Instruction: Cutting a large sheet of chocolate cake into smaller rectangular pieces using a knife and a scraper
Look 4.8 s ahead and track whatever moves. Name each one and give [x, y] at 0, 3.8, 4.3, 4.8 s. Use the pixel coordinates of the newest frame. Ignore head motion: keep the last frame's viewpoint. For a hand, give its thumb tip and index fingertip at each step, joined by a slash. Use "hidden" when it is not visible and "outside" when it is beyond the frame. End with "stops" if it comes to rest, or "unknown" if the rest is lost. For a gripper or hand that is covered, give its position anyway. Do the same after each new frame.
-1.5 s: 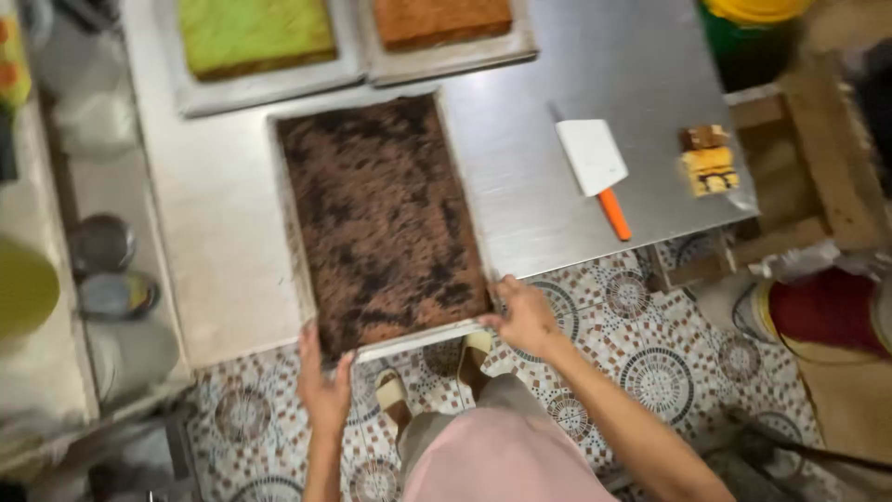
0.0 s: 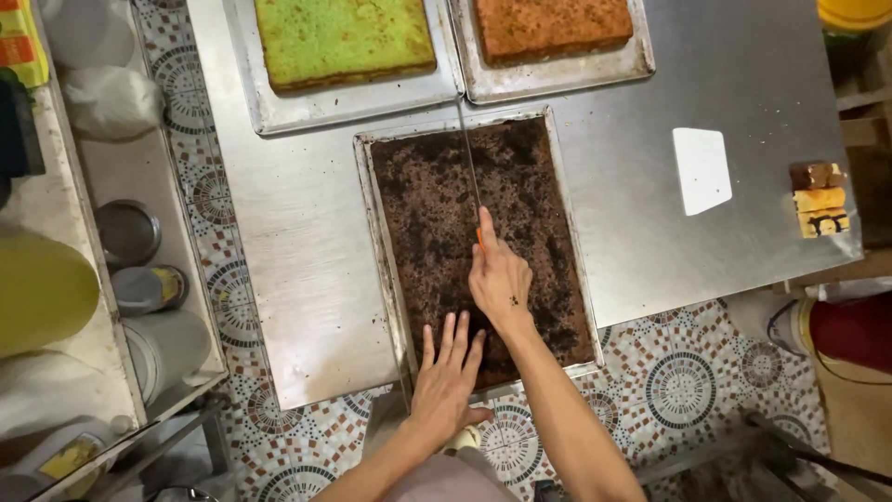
long serrated knife with orange handle: [472, 188] hidden hidden [665, 452]
left hand: [495, 419]/[481, 333] [538, 316]/[433, 239] [648, 446]/[678, 428] [385, 368]/[361, 330]

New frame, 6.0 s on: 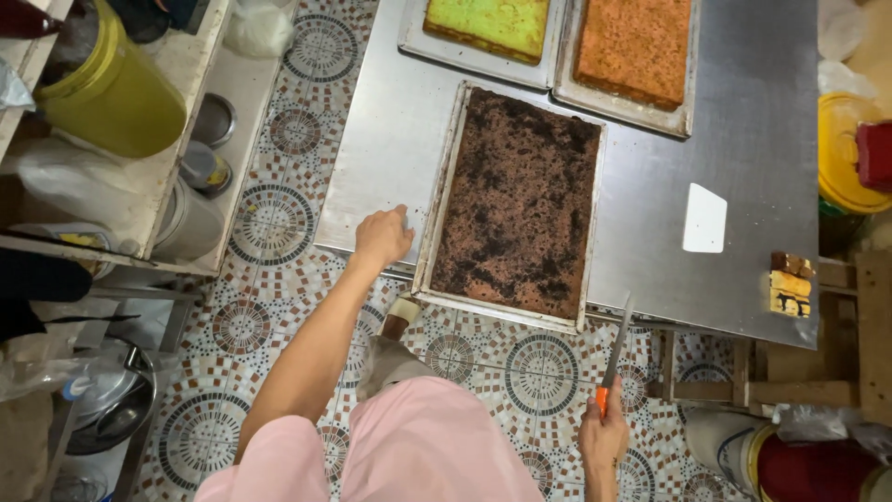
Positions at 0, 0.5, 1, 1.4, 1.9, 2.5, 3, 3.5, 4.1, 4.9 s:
long serrated knife with orange handle: [615, 357] [613, 358] [637, 361] [672, 367] [629, 387] [607, 390] [602, 390] [593, 379] [706, 315] [809, 206]
right hand: [594, 399]/[621, 379] [592, 397]/[620, 376] [625, 370]/[652, 347] [657, 367]/[647, 367] [595, 437]/[614, 423] [581, 444]/[601, 427] [576, 448]/[589, 428] [569, 436]/[581, 416] [622, 391]/[681, 375] [709, 297]/[773, 276]

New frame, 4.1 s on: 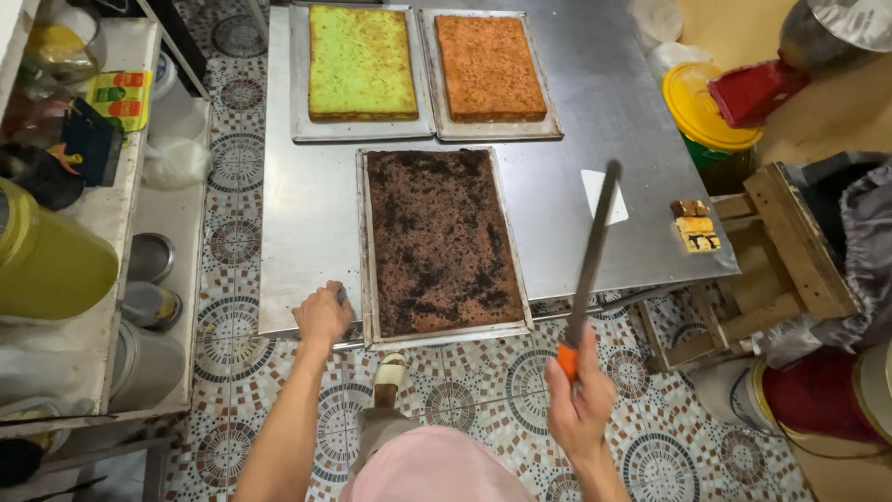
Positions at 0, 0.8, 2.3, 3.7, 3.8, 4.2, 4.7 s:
long serrated knife with orange handle: [590, 272] [629, 160] [558, 139] [542, 140] stops
left hand: [344, 303]/[340, 294] [343, 304]/[341, 296] [342, 288]/[337, 277] stops
right hand: [553, 363]/[588, 328] [593, 257]/[630, 222] [539, 231]/[566, 200] [527, 231]/[551, 199] [526, 231]/[550, 198] [527, 233]/[553, 201] [530, 234]/[556, 202]

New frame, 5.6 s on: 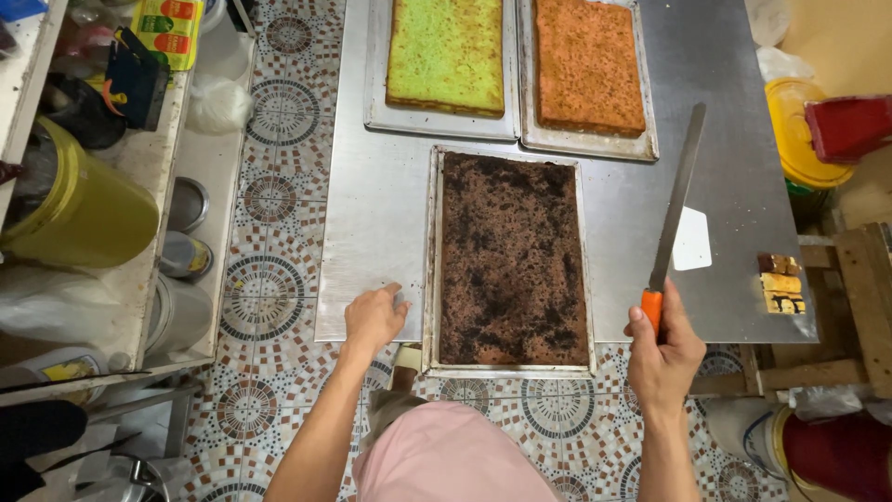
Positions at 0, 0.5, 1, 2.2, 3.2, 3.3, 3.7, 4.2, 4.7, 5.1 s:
long serrated knife with orange handle: [676, 213] [563, 266] [567, 300] [524, 269] [522, 270] [522, 270] [522, 269] [521, 267] [523, 268] [513, 225]
left hand: [408, 309]/[403, 294] [369, 264]/[364, 245] [359, 246]/[319, 220] [362, 241]/[321, 218] stops
right hand: [637, 308]/[660, 275] [554, 332]/[568, 307] [549, 357]/[566, 342] [515, 325]/[528, 308] [514, 323]/[525, 307] [514, 323]/[525, 307] [514, 324]/[525, 307] [514, 321]/[524, 305] [515, 325]/[527, 309] [506, 285]/[519, 265]

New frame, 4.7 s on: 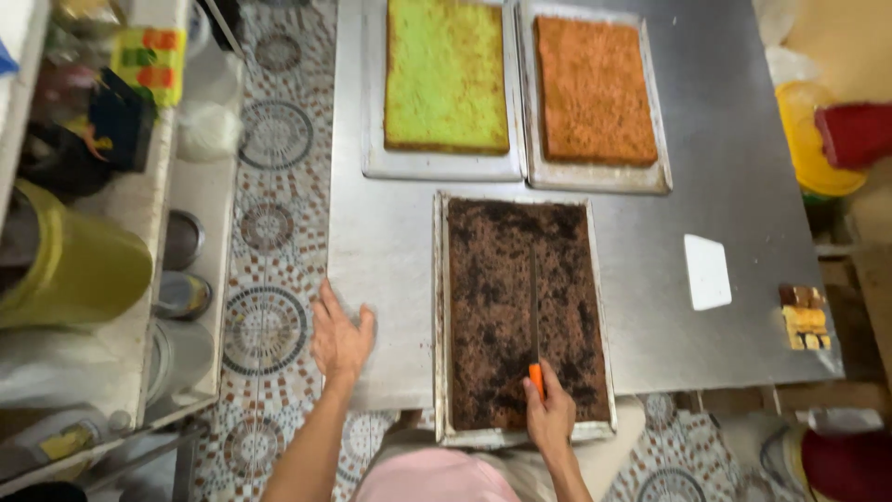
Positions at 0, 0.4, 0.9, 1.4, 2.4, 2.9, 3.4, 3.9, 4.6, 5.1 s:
long serrated knife with orange handle: [535, 318] [525, 283] [527, 219] [526, 284] stops
right hand: [530, 381]/[541, 361] [520, 350]/[533, 324] [513, 306]/[512, 297] [516, 339]/[530, 324] stops

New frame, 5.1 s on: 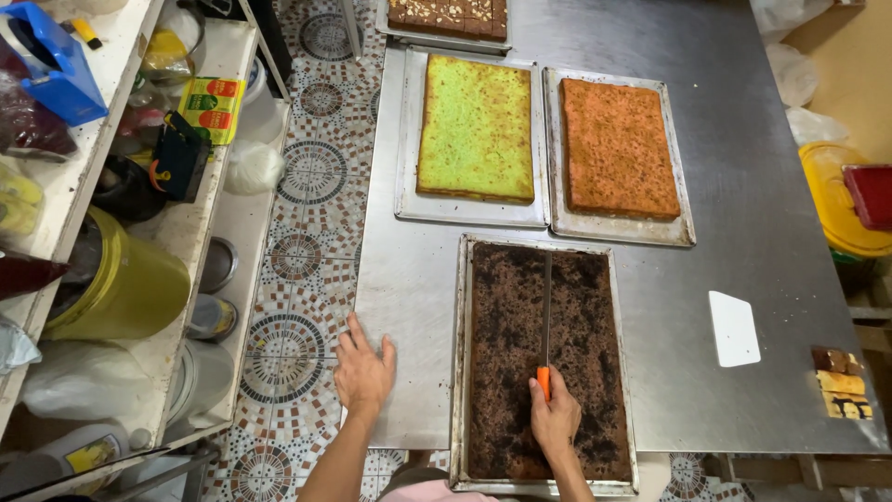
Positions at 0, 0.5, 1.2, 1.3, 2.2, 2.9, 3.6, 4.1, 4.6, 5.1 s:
long serrated knife with orange handle: [545, 326] [545, 326] [546, 325] [546, 325] [500, 193] [563, 311] [562, 293] [550, 287] stops
right hand: [536, 381]/[549, 366] [535, 382]/[549, 365] [536, 381]/[550, 365] [536, 381]/[549, 365] [488, 274]/[487, 249] [562, 372]/[579, 348] [558, 344]/[575, 318] [549, 341]/[555, 312] stops

